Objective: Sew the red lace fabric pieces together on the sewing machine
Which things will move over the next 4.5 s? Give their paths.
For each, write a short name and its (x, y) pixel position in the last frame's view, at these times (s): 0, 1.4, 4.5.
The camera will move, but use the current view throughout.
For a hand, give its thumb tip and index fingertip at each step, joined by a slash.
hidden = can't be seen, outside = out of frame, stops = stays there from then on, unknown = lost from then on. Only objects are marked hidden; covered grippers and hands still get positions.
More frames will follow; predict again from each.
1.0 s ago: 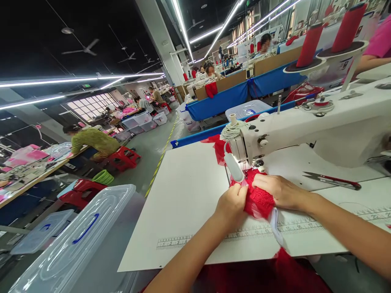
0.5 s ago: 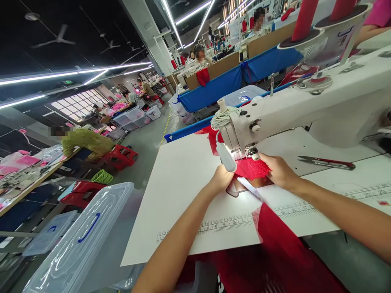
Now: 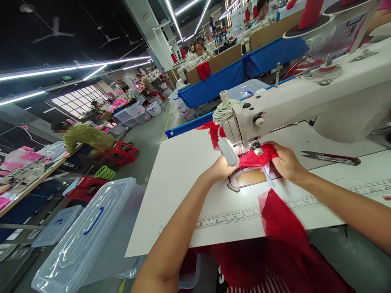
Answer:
red lace fabric piece: (255, 158) (257, 171) (257, 177)
left hand: (244, 166)/(237, 168) (235, 172)/(239, 177) (261, 192)/(247, 167)
right hand: (269, 156)/(257, 149) (262, 164)/(258, 165) unknown

